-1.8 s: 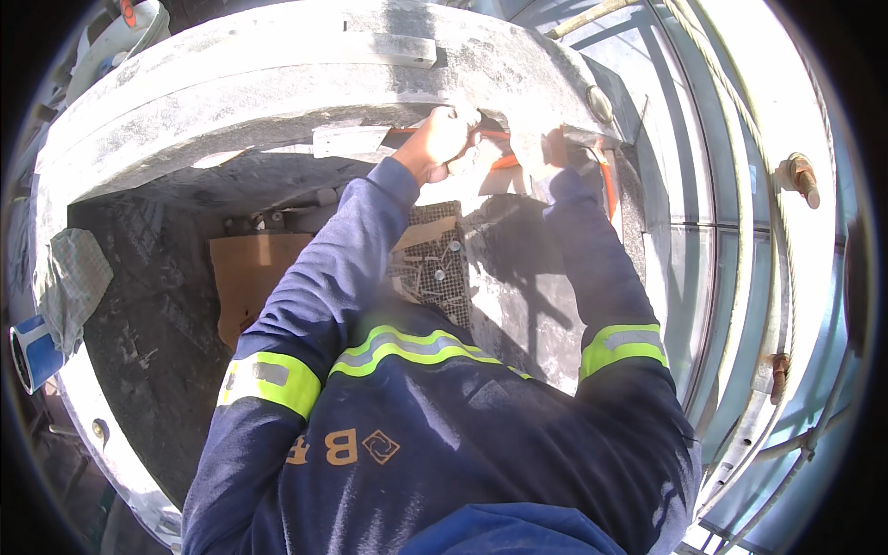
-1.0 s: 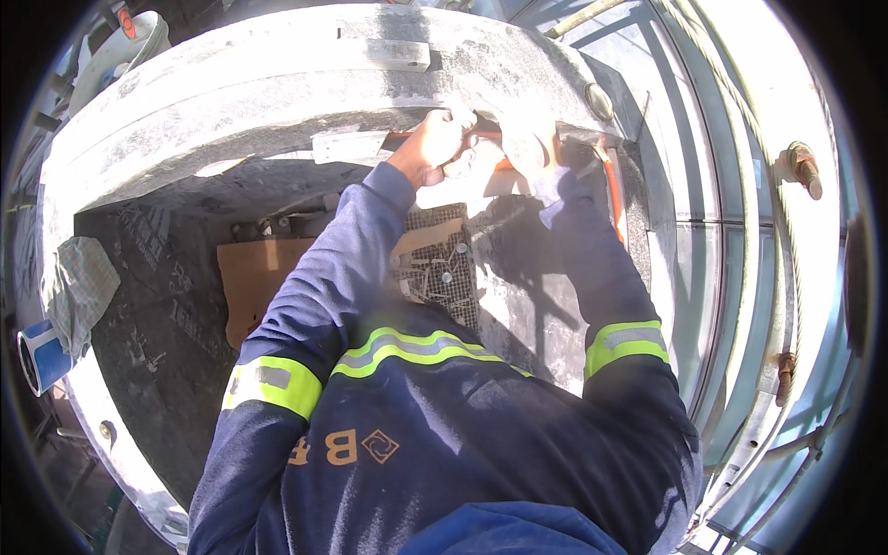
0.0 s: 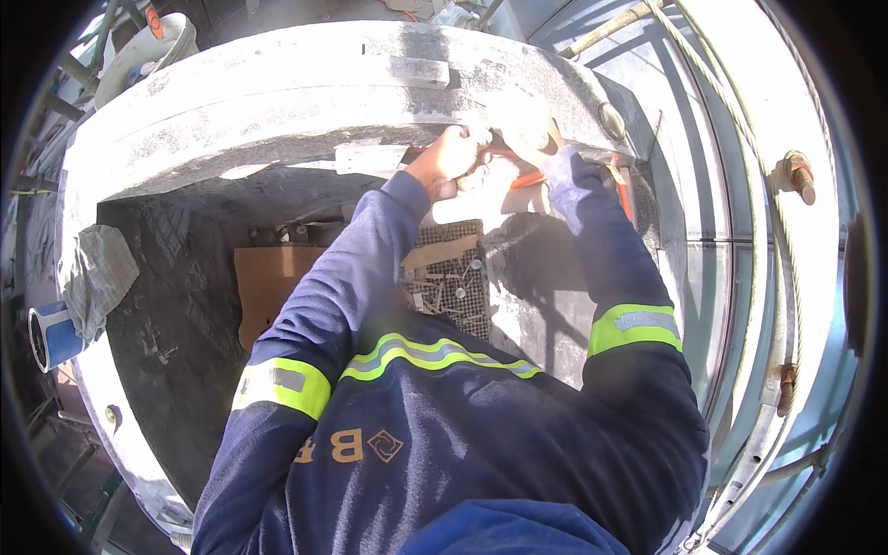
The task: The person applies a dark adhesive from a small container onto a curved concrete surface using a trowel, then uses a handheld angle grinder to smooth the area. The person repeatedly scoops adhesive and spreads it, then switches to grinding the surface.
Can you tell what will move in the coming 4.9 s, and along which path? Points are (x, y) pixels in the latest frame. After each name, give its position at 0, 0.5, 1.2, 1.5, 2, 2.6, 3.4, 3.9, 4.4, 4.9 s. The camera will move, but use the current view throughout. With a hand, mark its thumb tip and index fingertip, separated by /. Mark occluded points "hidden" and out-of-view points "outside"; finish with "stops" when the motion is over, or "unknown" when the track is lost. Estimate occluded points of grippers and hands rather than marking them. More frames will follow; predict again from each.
wide metal putty knife: (511, 130) (509, 115) (553, 179) (508, 170) (356, 295) (287, 300) (210, 370) (241, 349) (200, 343) (257, 279)
narrow putty knife: (479, 132) (478, 129) (441, 171) (372, 196) (308, 233) (206, 327) (186, 364) (220, 357) (178, 362) (226, 304)
left hand: (486, 137)/(486, 142) (477, 133)/(477, 139) (436, 212)/(447, 187) (372, 243)/(377, 214) (309, 281)/(290, 248) (220, 331)/(233, 326) (228, 368)/(199, 343) (251, 360)/(244, 343) (200, 348)/(201, 338) (250, 304)/(258, 284)
right hand: (511, 144)/(507, 124) (497, 115)/(492, 93) (492, 166)/(497, 132) (464, 189)/(461, 162) (359, 268)/(334, 248) (264, 301)/(246, 292) (187, 337)/(161, 320) (195, 312)/(200, 305) (300, 222)/(316, 220) (250, 319)/(258, 327)

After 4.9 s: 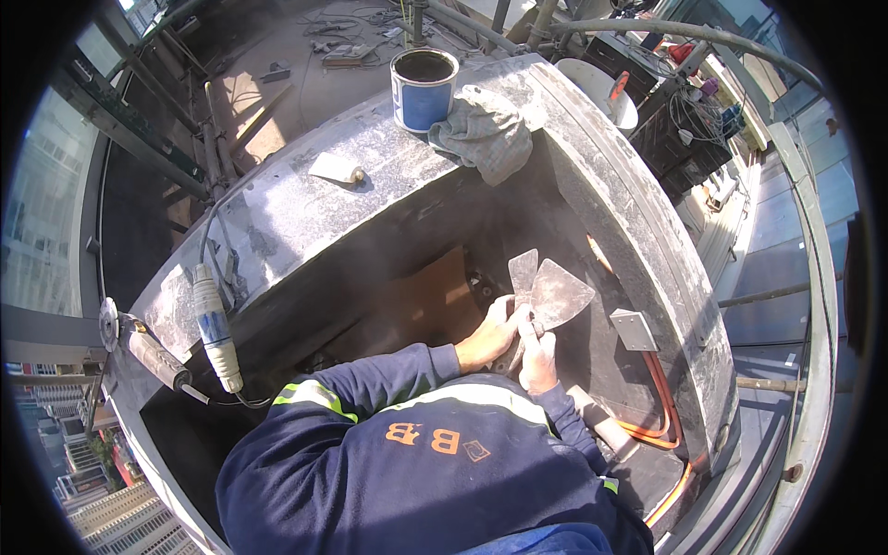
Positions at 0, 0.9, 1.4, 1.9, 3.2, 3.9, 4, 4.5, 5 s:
wide metal putty knife: (549, 307) (334, 39) (386, 31) (435, 51) (456, 59) (464, 58) (467, 59) (460, 50) (384, 42)
narrow putty knife: (523, 289) (536, 252) (579, 278) (532, 136) (506, 132) (507, 133) (506, 139) (497, 145) (488, 118)
blue and white adhesive can: (423, 90) (423, 90) (436, 91) (469, 112) (479, 117) (483, 123) (485, 124) (481, 112) (441, 97)
left hand: (522, 307)/(525, 303) (362, 58)/(362, 66) (414, 52)/(414, 56) (457, 83)/(456, 81) (471, 87)/(462, 83) (467, 97)/(463, 90) (476, 94)/(469, 88) (470, 84)/(464, 83) (416, 66)/(419, 67)
right hand: (527, 316)/(512, 322) (523, 284)/(528, 271) (566, 306)/(575, 290) (549, 155)/(551, 135) (520, 149)/(525, 151) (508, 143)/(511, 140) (508, 144)/(510, 142) (505, 137)/(500, 146) (509, 122)/(497, 125)

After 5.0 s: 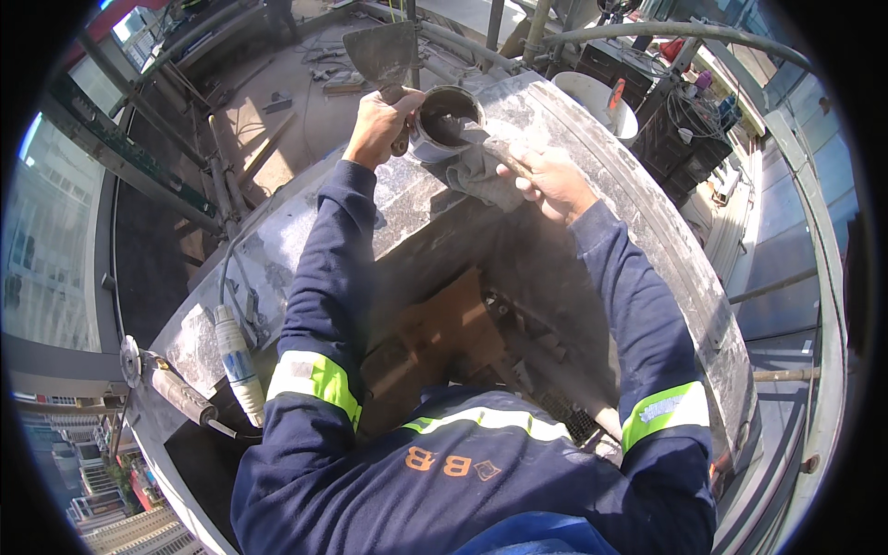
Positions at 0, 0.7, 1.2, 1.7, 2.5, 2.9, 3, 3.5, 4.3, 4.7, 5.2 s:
wide metal putty knife: (387, 75) (415, 115) (540, 213) (622, 290) outside outside outside outside (496, 105) (379, 66) (420, 81)
narrow putty knife: (494, 146) (553, 94) (622, 181) (683, 332) outside outside outside outside (570, 513) (596, 335) (611, 246)
blue and white adhesive can: (447, 126) (422, 128) (422, 128) (422, 128) (422, 128) (422, 128) (422, 128) (422, 128) (422, 128) (422, 128) (455, 151)
left hand: (421, 97)/(423, 99) (412, 142)/(410, 142) (507, 214)/(516, 218) (599, 287)/(607, 274) outside outside outside outside (532, 140)/(500, 101) (385, 79)/(384, 87) (430, 106)/(424, 106)
right hand: (515, 149)/(503, 152) (572, 113)/(558, 103) (635, 229)/(638, 187) (681, 365)/(692, 335) outside outside outside outside (554, 531)/(554, 526) (587, 362)/(593, 355) (603, 252)/(608, 230)

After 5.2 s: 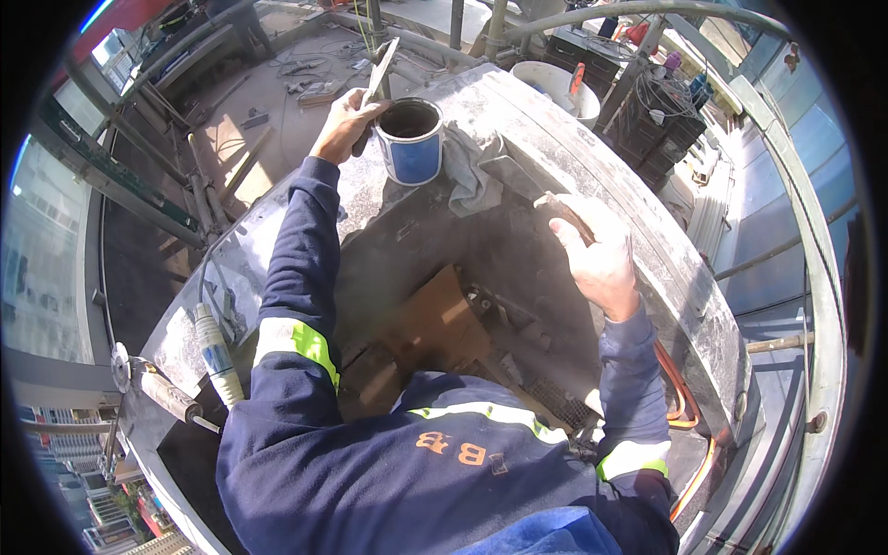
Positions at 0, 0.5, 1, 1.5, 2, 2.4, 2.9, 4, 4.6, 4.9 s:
wide metal putty knife: (376, 80) (380, 91) (380, 86) (365, 94) (378, 90) (383, 93) (353, 64) (688, 442) (614, 542) (614, 524)
narrow putty knife: (566, 215) (545, 152) (569, 135) (562, 33) (434, 107) (431, 125) (472, 62) (678, 514) (602, 553) (611, 542)
grey cloth rag: (473, 173) (473, 173) (490, 185) (554, 135) (569, 143) stops
left hand: (387, 103)/(382, 104) (394, 104)/(391, 109) (388, 101)/(385, 109) (388, 103)/(386, 111) (397, 104)/(395, 110) (401, 106)/(400, 110) (358, 92)/(361, 97) (656, 431)/(693, 412) (583, 549)/(603, 532) (584, 535)/(607, 510)
right hand: (558, 222)/(562, 200) (539, 175)/(548, 167) (538, 164)/(557, 163) (541, 41)/(552, 44) (442, 109)/(448, 96) (430, 123)/(441, 116) (500, 66)/(500, 66) (655, 541)/(677, 535) outside/(603, 552) (597, 553)/(611, 536)

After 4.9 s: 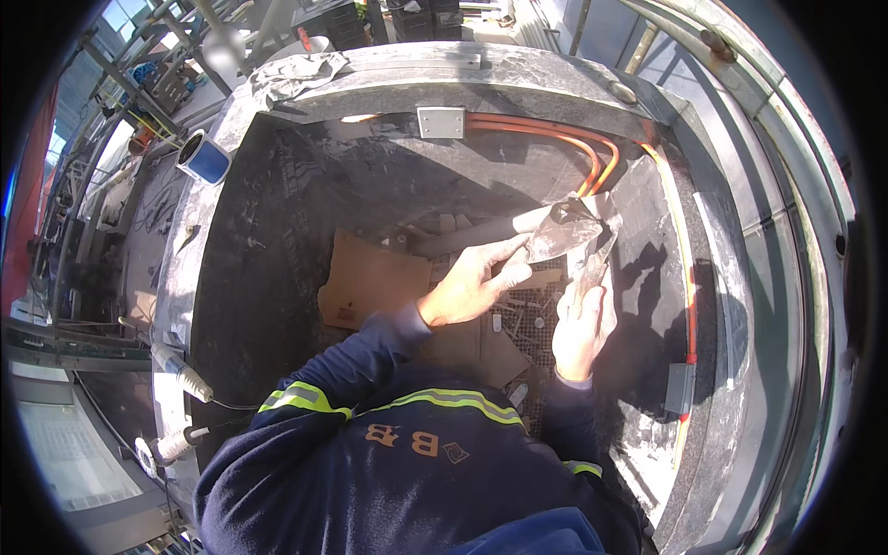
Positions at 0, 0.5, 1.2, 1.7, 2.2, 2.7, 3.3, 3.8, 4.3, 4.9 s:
wide metal putty knife: (552, 237) (437, 212) (259, 200) (266, 222) (264, 232) (242, 280) (213, 306) (218, 310) (232, 319) (239, 301)
narrow putty knife: (594, 266) (498, 163) (309, 216) (304, 178) (313, 198) (223, 294) (198, 318) (200, 325) (214, 333) (221, 313)
small white tube: (190, 236) (190, 236) (190, 236) (190, 236) (190, 236) (190, 236) (163, 221) (145, 202) (173, 208) (167, 171)
left hand: (529, 271)/(532, 235) (422, 252)/(414, 212) (270, 230)/(264, 213) (274, 252)/(257, 235) (285, 256)/(276, 252) (264, 297)/(251, 297) (233, 318)/(219, 326) (239, 324)/(223, 332) (248, 327)/(232, 333) (260, 319)/(240, 324)
right hand: (592, 287)/(590, 263) (482, 206)/(487, 182) (311, 233)/(319, 209) (315, 183)/(309, 195) (321, 194)/(313, 208) (232, 259)/(231, 257) (166, 232)/(170, 230) (143, 200)/(149, 196) (173, 205)/(177, 206) (169, 193)/(173, 188)

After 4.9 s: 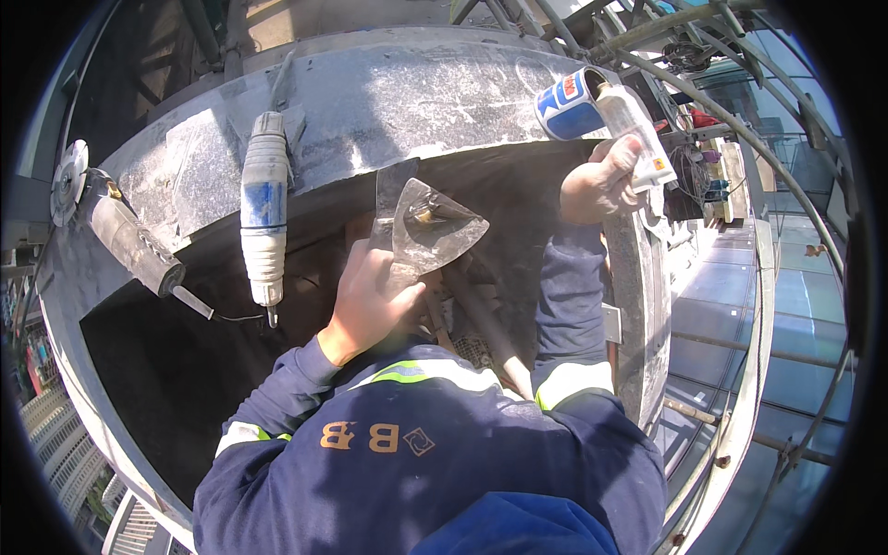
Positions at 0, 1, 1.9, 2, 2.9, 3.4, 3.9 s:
wide metal putty knife: (425, 241) (421, 229) (431, 232) (424, 230) (467, 249) stops
narrow putty knife: (388, 205) (383, 194) (394, 195) (385, 194) (445, 196) (451, 188) (539, 154)
small white tube: (634, 135) (612, 107) (521, 81) stops
left hand: (415, 285)/(396, 260) (412, 276)/(391, 253) (416, 280)/(398, 254) (411, 276)/(393, 252) (458, 300)/(456, 260) (462, 300)/(455, 233) (455, 299)/(442, 230)
right hand: (592, 118)/(588, 111) (580, 109)/(586, 101) (518, 80)/(514, 90) (531, 86)/(528, 94) (447, 266)/(443, 238) (447, 257)/(439, 223) (545, 160)/(545, 171)

